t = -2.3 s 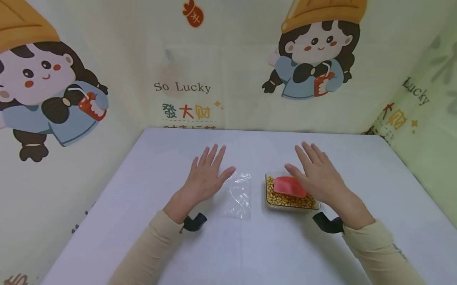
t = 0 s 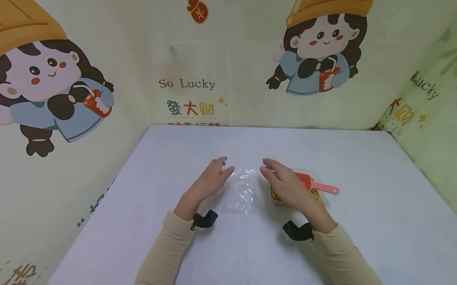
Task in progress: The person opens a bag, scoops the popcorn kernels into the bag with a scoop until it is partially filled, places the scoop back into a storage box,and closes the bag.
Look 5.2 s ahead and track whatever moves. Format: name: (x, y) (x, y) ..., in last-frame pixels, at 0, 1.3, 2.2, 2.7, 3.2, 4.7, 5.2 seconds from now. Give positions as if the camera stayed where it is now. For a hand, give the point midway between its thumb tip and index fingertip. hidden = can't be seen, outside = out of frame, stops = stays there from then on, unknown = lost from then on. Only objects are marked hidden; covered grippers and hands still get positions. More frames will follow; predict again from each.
clear plastic zip bag: (240, 191) (240, 191) (240, 191) (240, 191) (241, 190) (246, 184) (248, 182)
left hand: (229, 163) (229, 172) (225, 173) (225, 172) (228, 172) (242, 159) (249, 163)
right hand: (262, 165) (253, 181) (253, 186) (251, 180) (254, 177) (250, 172) (253, 165)

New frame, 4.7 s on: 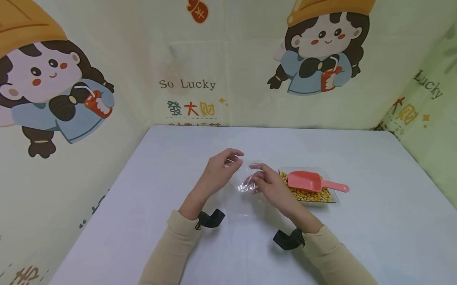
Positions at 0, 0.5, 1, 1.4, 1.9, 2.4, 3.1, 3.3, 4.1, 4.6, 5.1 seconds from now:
clear plastic zip bag: (247, 184) (248, 183) (248, 178) (250, 178) (252, 177) (257, 180) (257, 180) (258, 180) (259, 179) (262, 178) (264, 179)
left hand: (243, 160) (250, 164) (243, 163) (251, 168) (253, 170) (259, 175) (262, 175) (261, 175) (263, 172) (262, 168) (267, 168)
right hand: (251, 173) (254, 166) (263, 157) (257, 162) (258, 161) (259, 162) (260, 163) (261, 163) (261, 164) (263, 166) (266, 165)

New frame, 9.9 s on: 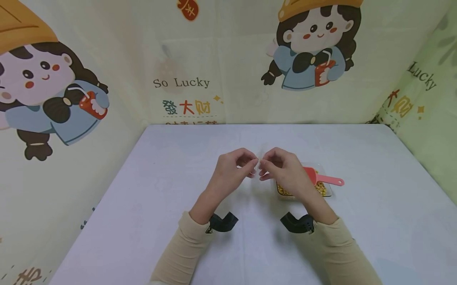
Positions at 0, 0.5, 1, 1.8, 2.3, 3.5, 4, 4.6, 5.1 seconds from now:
left hand: (258, 163) (258, 164) (254, 164) (247, 161) (254, 162) (271, 168) (268, 168) (267, 168) (270, 169)
right hand: (261, 163) (261, 164) (266, 163) (276, 158) (274, 157) (269, 162) (272, 163) (277, 164) (308, 153)

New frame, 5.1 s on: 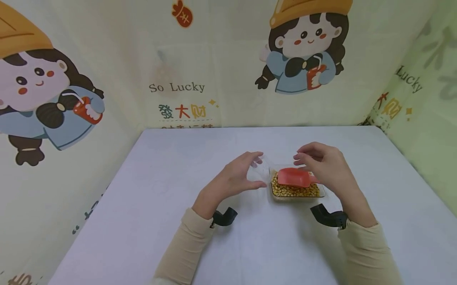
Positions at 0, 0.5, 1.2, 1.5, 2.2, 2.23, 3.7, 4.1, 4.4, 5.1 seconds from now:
pink plastic scoop: (298, 178) (298, 178) (298, 178) (300, 178) (295, 170) (294, 171) (285, 170) (292, 170) (301, 171) (310, 172)
left hand: (264, 171) (260, 172) (256, 173) stops
right hand: (300, 155) (337, 153) (330, 173) (323, 186) (323, 164) (323, 164) (326, 160) (331, 159) (338, 157) (345, 158)

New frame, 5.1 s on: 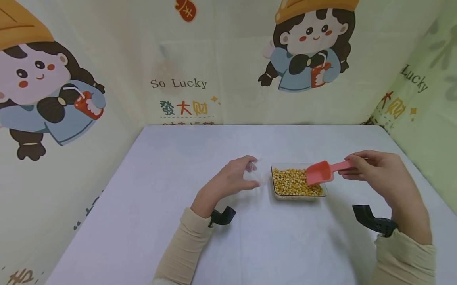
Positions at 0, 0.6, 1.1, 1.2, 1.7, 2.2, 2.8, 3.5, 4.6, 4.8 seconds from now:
pink plastic scoop: (324, 172) (317, 174) (311, 176) (312, 176) (309, 177) (310, 176) (306, 175) (304, 175) (308, 173) (310, 171)
right hand: (349, 157) (339, 161) (329, 162) (329, 163) (327, 163) (332, 164) (327, 163) (325, 163) (336, 163) (337, 163)

